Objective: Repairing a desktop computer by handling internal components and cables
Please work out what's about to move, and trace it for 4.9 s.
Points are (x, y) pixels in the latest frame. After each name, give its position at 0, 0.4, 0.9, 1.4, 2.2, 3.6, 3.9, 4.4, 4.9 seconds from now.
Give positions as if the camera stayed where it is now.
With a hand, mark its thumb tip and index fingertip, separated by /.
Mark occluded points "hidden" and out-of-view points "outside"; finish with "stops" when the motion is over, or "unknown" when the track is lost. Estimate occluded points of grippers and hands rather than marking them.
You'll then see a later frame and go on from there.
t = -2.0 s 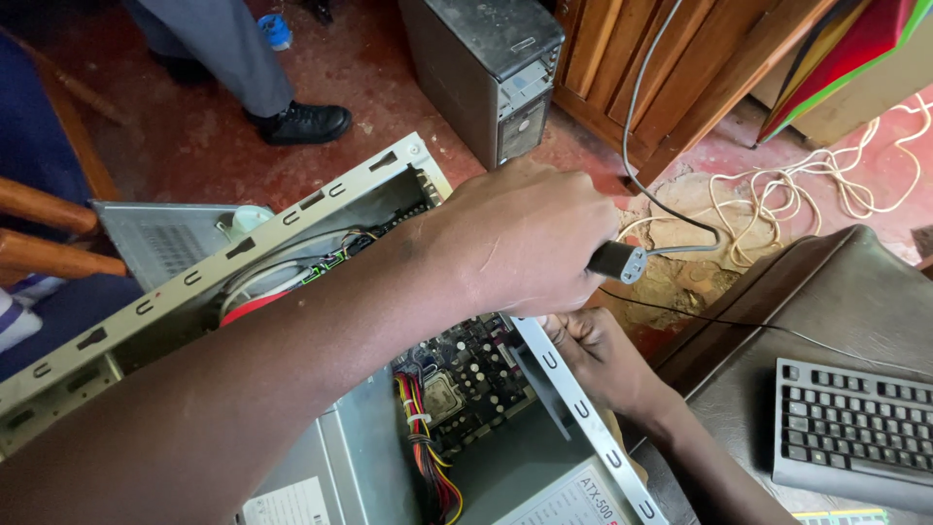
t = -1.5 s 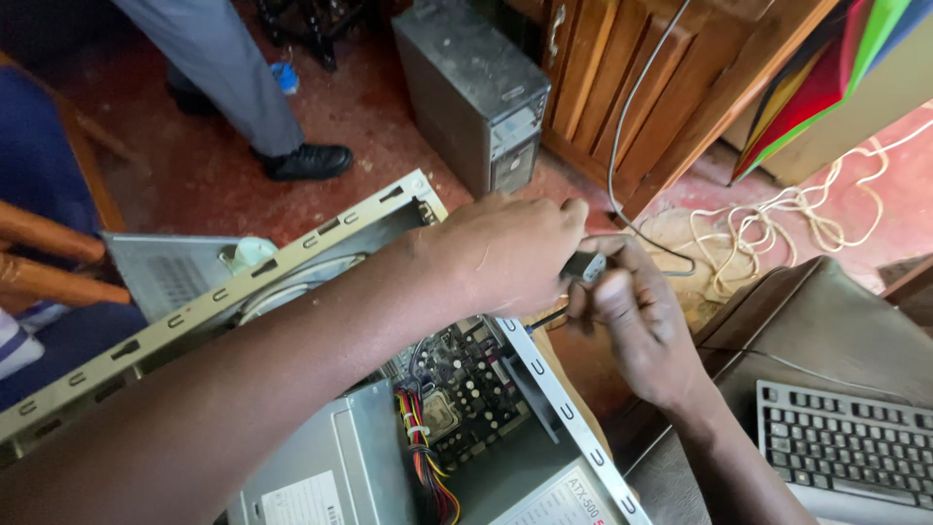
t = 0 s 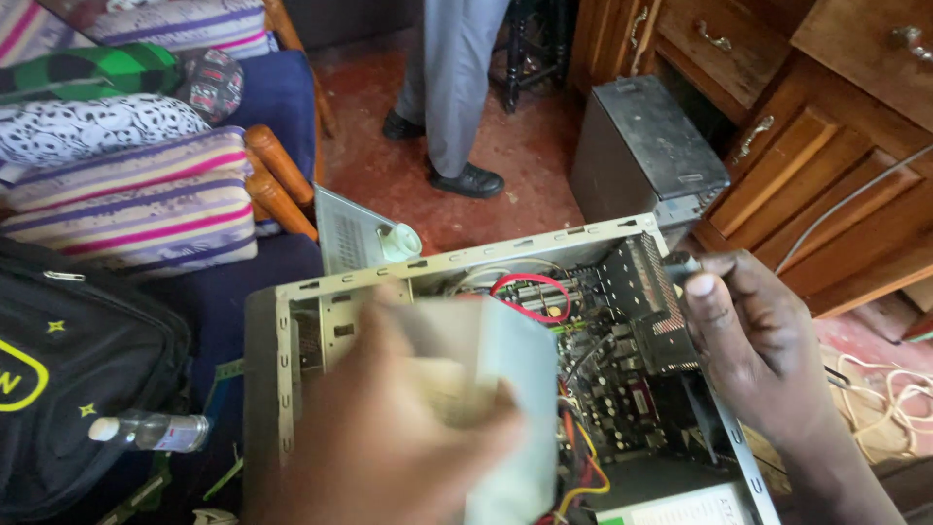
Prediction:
grey metal power supply unit: (488, 394) (302, 345) (290, 366) (318, 379) (347, 358) (366, 320) (395, 397) (375, 395) (379, 427)
black power cord with plug: (679, 267) (650, 260) (648, 218) (651, 200) (661, 187) (498, 298) (507, 327) (506, 411) (486, 373)
left hand: (484, 381)/(389, 280) (260, 298)/(278, 253) (231, 328)/(264, 301) (233, 328)/(266, 317) (445, 366)/(257, 259) (458, 374)/(442, 367) (387, 470)/(330, 318) (315, 446)/(291, 432) (365, 477)/(399, 384)
right hand: (696, 286)/(684, 305) (668, 265)/(654, 287) (662, 222)/(652, 248) (654, 211)/(648, 226) (660, 203)/(655, 211) (475, 366)/(440, 264) (505, 384)/(458, 278) (481, 372)/(457, 354) (481, 374)/(432, 388)

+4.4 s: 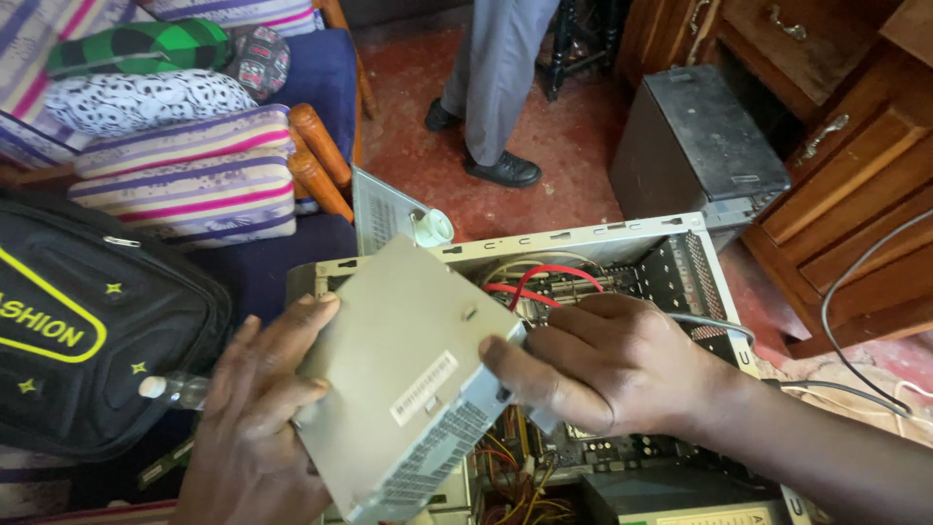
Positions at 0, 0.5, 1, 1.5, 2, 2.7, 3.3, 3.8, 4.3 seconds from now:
grey metal power supply unit: (405, 379) (409, 412) (396, 366) (312, 340) (367, 329) (409, 338) (443, 328) (456, 307) (461, 290)
black power cord with plug: (539, 408) (521, 367) (549, 329) (558, 308) (579, 307) (580, 206) (542, 159) (505, 219) (530, 245)
left hand: (345, 423)/(324, 408) (393, 460)/(432, 371) (337, 473)/(307, 366) (214, 300)/(261, 313) (330, 254)/(355, 300) (337, 272)/(335, 231) (521, 368)/(416, 233) (413, 255)/(430, 219) (426, 247)/(444, 209)
right hand: (515, 365)/(493, 346) (515, 368)/(465, 378) (505, 386)/(503, 234) (527, 331)/(522, 274) (562, 331)/(553, 291) (606, 226)/(549, 169) (524, 164)/(544, 165) (496, 218)/(479, 229) (522, 263)/(506, 253)

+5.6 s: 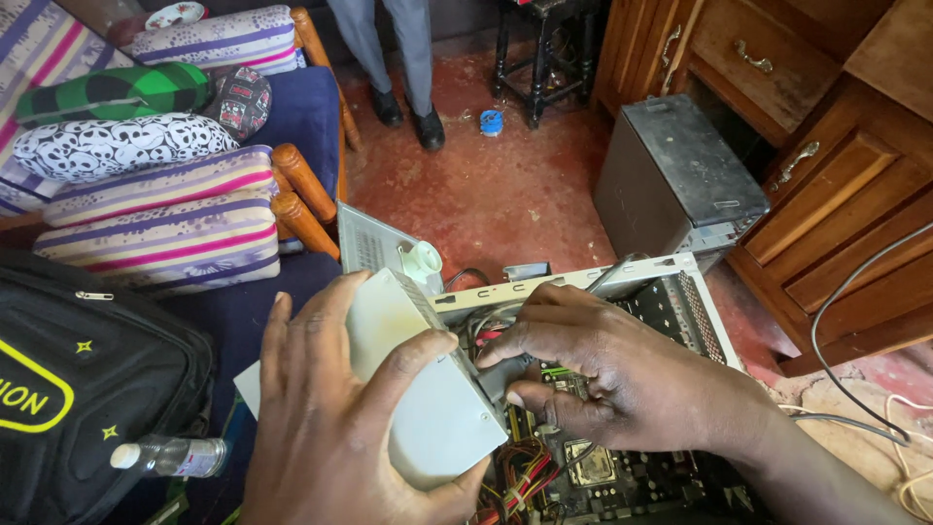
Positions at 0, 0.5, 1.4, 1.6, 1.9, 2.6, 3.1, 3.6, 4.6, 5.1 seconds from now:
grey metal power supply unit: (415, 386) (420, 397) (427, 399) (438, 399) (450, 395) (438, 405) (451, 405) (449, 408) (412, 455) (403, 488)
black power cord with plug: (499, 376) (502, 387) (501, 385) (505, 384) (516, 389) (503, 394) stops
left hand: (477, 459)/(448, 333) (484, 459)/(453, 331) (542, 441)/(441, 324) (539, 466)/(441, 325) (541, 454)/(452, 331) (534, 454)/(446, 331) (508, 466)/(447, 317) (532, 462)/(456, 341) (559, 423)/(496, 394) (554, 417)/(505, 382)
right hand: (506, 401)/(475, 372) (504, 408)/(476, 386) (500, 408)/(479, 388) (503, 407)/(484, 386) (506, 410)/(491, 391) (504, 419)/(479, 393) (502, 430)/(486, 402) (502, 432)/(484, 398) (521, 387)/(520, 379) (518, 379)/(522, 366)

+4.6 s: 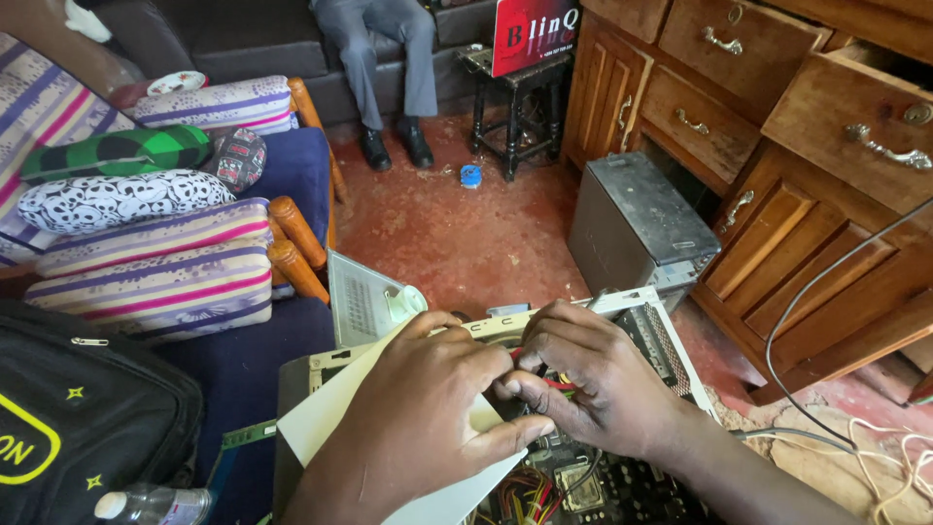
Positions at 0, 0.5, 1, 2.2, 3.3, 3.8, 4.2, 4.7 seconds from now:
grey metal power supply unit: (423, 459) (416, 489) (415, 501) (438, 490) (439, 489) (428, 496) stops
left hand: (548, 425)/(493, 403) (544, 418)/(501, 391) (546, 421)/(502, 395) (547, 419)/(503, 389) (547, 417)/(499, 392) (546, 419)/(497, 390) (550, 433)/(495, 398) (553, 465)/(496, 399)
right hand: (516, 386)/(514, 385) (513, 382)/(515, 375) (516, 384)/(514, 380) (517, 378)/(521, 364) (517, 378)/(522, 367) stops

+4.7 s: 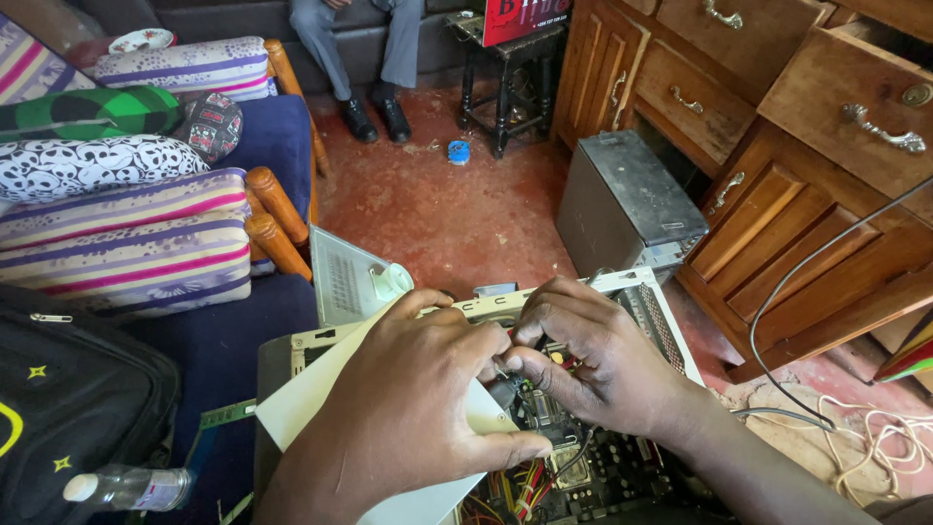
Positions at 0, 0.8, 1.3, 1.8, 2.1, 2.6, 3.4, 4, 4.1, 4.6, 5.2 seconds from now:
left hand: (549, 450)/(490, 383) (548, 444)/(495, 385) (546, 443)/(497, 382) (547, 441)/(497, 380) (548, 443)/(497, 381) (544, 428)/(502, 365) (540, 423)/(494, 375) (540, 423)/(497, 376) (540, 423)/(498, 375) (542, 422)/(494, 377) (538, 418)/(497, 367)
right hand: (518, 360)/(517, 356) (516, 363)/(519, 357) (519, 363)/(519, 359) (518, 362)/(518, 359) (517, 362)/(519, 356) (531, 347)/(523, 343) (524, 352)/(523, 342) (523, 354)/(521, 339) (523, 353)/(521, 340) (522, 352)/(524, 341) (530, 342)/(520, 338)

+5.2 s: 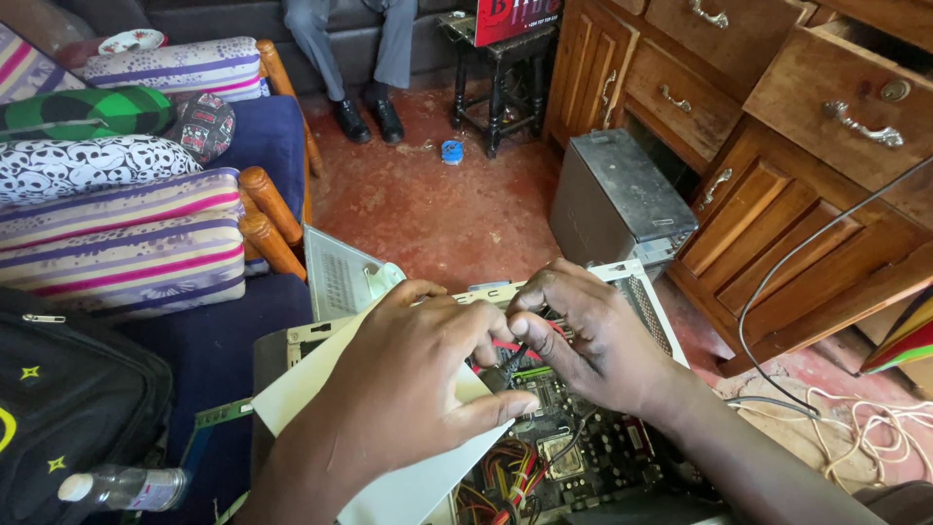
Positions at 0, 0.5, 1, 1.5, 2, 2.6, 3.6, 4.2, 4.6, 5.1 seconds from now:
grey metal power supply unit: (411, 470) (416, 435) stops
black power cord with plug: (497, 376) (518, 345) (527, 331) (521, 338) stops
left hand: (533, 406)/(494, 357) (545, 385)/(485, 263) (517, 389)/(496, 278) (516, 384)/(482, 307) (518, 383)/(483, 307) (517, 382)/(480, 309) (519, 382)/(482, 304) stops
right hand: (525, 330)/(515, 328) (531, 318)/(524, 318) (705, 287)/(549, 257) (531, 305)/(526, 298) (529, 306)/(523, 303) stops

